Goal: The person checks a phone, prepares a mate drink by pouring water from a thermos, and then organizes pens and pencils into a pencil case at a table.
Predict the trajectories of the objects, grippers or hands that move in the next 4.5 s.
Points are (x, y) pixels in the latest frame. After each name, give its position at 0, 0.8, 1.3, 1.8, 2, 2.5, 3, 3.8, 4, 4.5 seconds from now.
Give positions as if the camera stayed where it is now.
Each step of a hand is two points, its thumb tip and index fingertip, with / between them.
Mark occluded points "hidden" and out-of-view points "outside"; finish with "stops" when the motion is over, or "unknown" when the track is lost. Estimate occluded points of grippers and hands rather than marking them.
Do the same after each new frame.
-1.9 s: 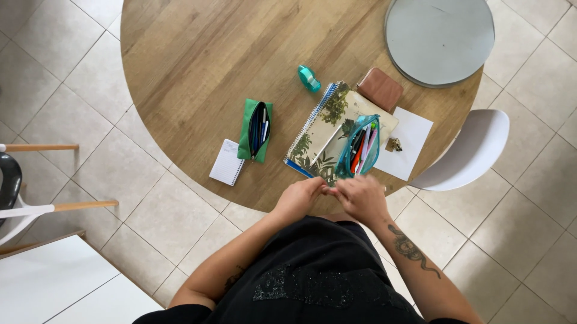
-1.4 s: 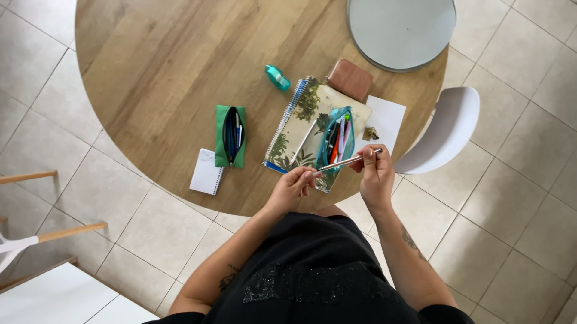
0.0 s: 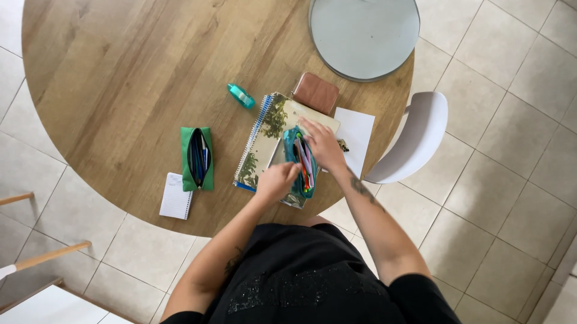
translucent teal pencil case: (301, 162) (302, 168) (301, 159) (338, 140) (378, 119) (372, 120) stops
green fabric pencil case: (197, 158) (197, 158) (197, 158) (197, 158) (197, 158) (201, 158) (244, 165) (261, 167) (265, 168) (266, 171)
left hand: (302, 167)/(295, 176) (298, 130)/(299, 133) (285, 124)/(296, 124) (180, 138)/(175, 132) (186, 163)/(163, 155) (203, 160)/(185, 152) (241, 169)/(225, 151) (263, 166)/(248, 148) (266, 171)/(252, 150) (263, 163)/(254, 157)
right hand: (303, 136)/(298, 119) (304, 138)/(304, 138) (324, 193)/(323, 191) (328, 162)/(347, 155) (363, 140)/(384, 137) (330, 145)/(342, 130) (264, 168)/(260, 160) (276, 166)/(274, 163) (266, 165)/(277, 163) (282, 158)/(286, 156)

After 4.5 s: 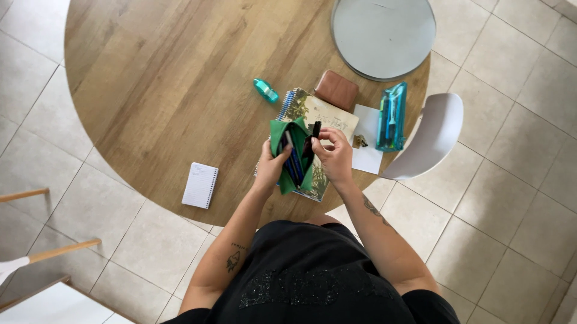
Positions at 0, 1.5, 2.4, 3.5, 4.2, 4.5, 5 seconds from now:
green fabric pencil case: (293, 155) (313, 158) (319, 153) (321, 152) stops
bunch of purple and red pens: hidden hidden hidden hidden hidden (369, 130) (338, 149)
left hand: (293, 145)/(282, 141) (304, 163)/(300, 141) (311, 155)/(311, 138) (309, 155)/(318, 133) (306, 148)/(308, 141) (311, 148)/(310, 140) (311, 146)/(307, 140)
right hand: (311, 140)/(315, 139) (321, 162)/(326, 162) (327, 157)/(333, 148) (318, 144)/(326, 146) (326, 139)/(330, 141) (363, 133)/(360, 129) (334, 152)/(332, 144)

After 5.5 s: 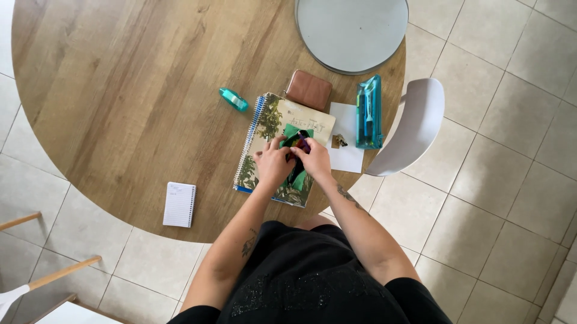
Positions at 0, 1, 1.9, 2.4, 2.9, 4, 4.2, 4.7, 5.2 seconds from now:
bunch of purple and red pens: (303, 145) (256, 138) (270, 144) (273, 144) (281, 152) (290, 152) (295, 153) (286, 150) (281, 147)
left hand: (293, 161)/(289, 155) (267, 143)/(266, 140) (279, 157)/(271, 153) (280, 158)/(274, 153) (283, 160)/(280, 157) (296, 164)/(288, 158) (302, 165)/(291, 158) (291, 158)/(285, 154) (290, 158)/(285, 155)
right hand: (291, 147)/(297, 144) (320, 144)/(311, 149) (297, 160)/(299, 159) (295, 157)/(297, 142) (302, 157)/(300, 153) (303, 164)/(311, 154) (306, 164)/(305, 160) (310, 166)/(308, 161) (292, 158)/(303, 152)

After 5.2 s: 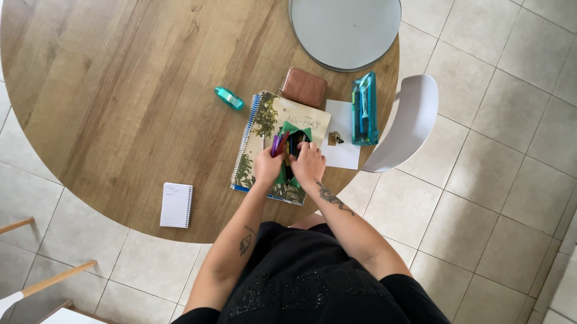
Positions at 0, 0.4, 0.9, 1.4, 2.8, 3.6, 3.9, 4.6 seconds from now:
bunch of purple and red pens: (278, 145) (274, 147) (272, 142) (276, 142) (288, 142) (257, 140) (272, 148) (285, 148)
blue pen: hidden hidden (292, 151) (297, 140) hidden hidden hidden hidden
left hand: (287, 155)/(282, 152) (278, 164)/(284, 146) (277, 156)/(282, 136) (286, 146)/(286, 150) (291, 157)/(282, 152) (271, 148)/(265, 146) (283, 162)/(267, 153) (308, 158)/(297, 156)
right hand: (289, 156)/(300, 149) (290, 150)/(298, 150) (286, 152)/(294, 154) (289, 136)/(292, 142) (303, 161)/(302, 157) (292, 172)/(288, 165) (289, 179)/(284, 164) (378, 141)/(390, 133)

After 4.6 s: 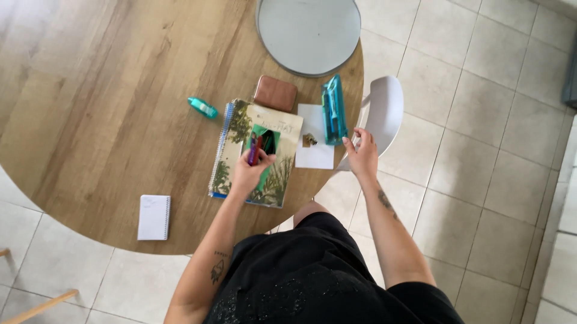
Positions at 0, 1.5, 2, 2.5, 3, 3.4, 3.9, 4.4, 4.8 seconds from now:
translucent teal pencil case: (334, 111) (334, 123) (335, 117) (335, 115) (336, 115) (338, 115) (334, 119) stops
bunch of purple and red pens: (254, 151) (316, 119) (313, 111) (322, 126) (319, 126) (318, 127) (229, 183) (244, 187) (292, 152)
black marker with white lettering: hidden (341, 119) (341, 119) (342, 120) (342, 120) (342, 113) (314, 118) (263, 155) (263, 155)
left hand: (278, 159)/(267, 158) (323, 128)/(312, 129) (319, 116)/(312, 118) (331, 130)/(322, 121) (329, 133)/(319, 121) (329, 130)/(318, 123) (247, 171)/(240, 176) (256, 178)/(252, 182) (307, 148)/(297, 148)
right hand: (345, 139)/(356, 131) (348, 140)/(349, 136) (358, 133)/(351, 129) (344, 121)/(337, 118) (348, 119)/(343, 112) (349, 108)/(345, 102) (314, 120)/(312, 109) (294, 150)/(285, 142) (336, 121)/(334, 119)

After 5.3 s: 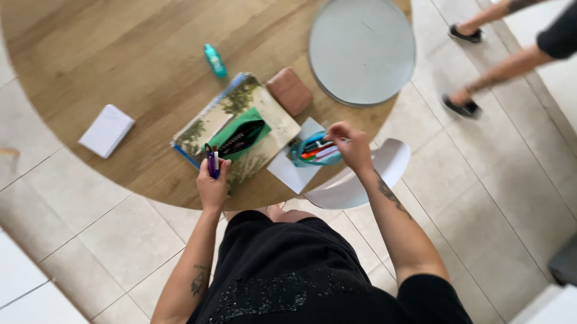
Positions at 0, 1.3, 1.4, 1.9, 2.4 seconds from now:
bunch of purple and red pens: (213, 162) (218, 155) (215, 155) (208, 159) (310, 187)
lilac highlighter pen: hidden (331, 139) (337, 126) (243, 143) (243, 143)
left hand: (227, 160)/(222, 163) (225, 164)/(215, 148) (224, 163)/(215, 147) (222, 164)/(212, 154) (296, 185)/(303, 184)
right hand: (325, 138)/(327, 133) (330, 139)/(331, 131) (333, 128)/(343, 120) (269, 139)/(273, 130) (325, 158)/(323, 156)

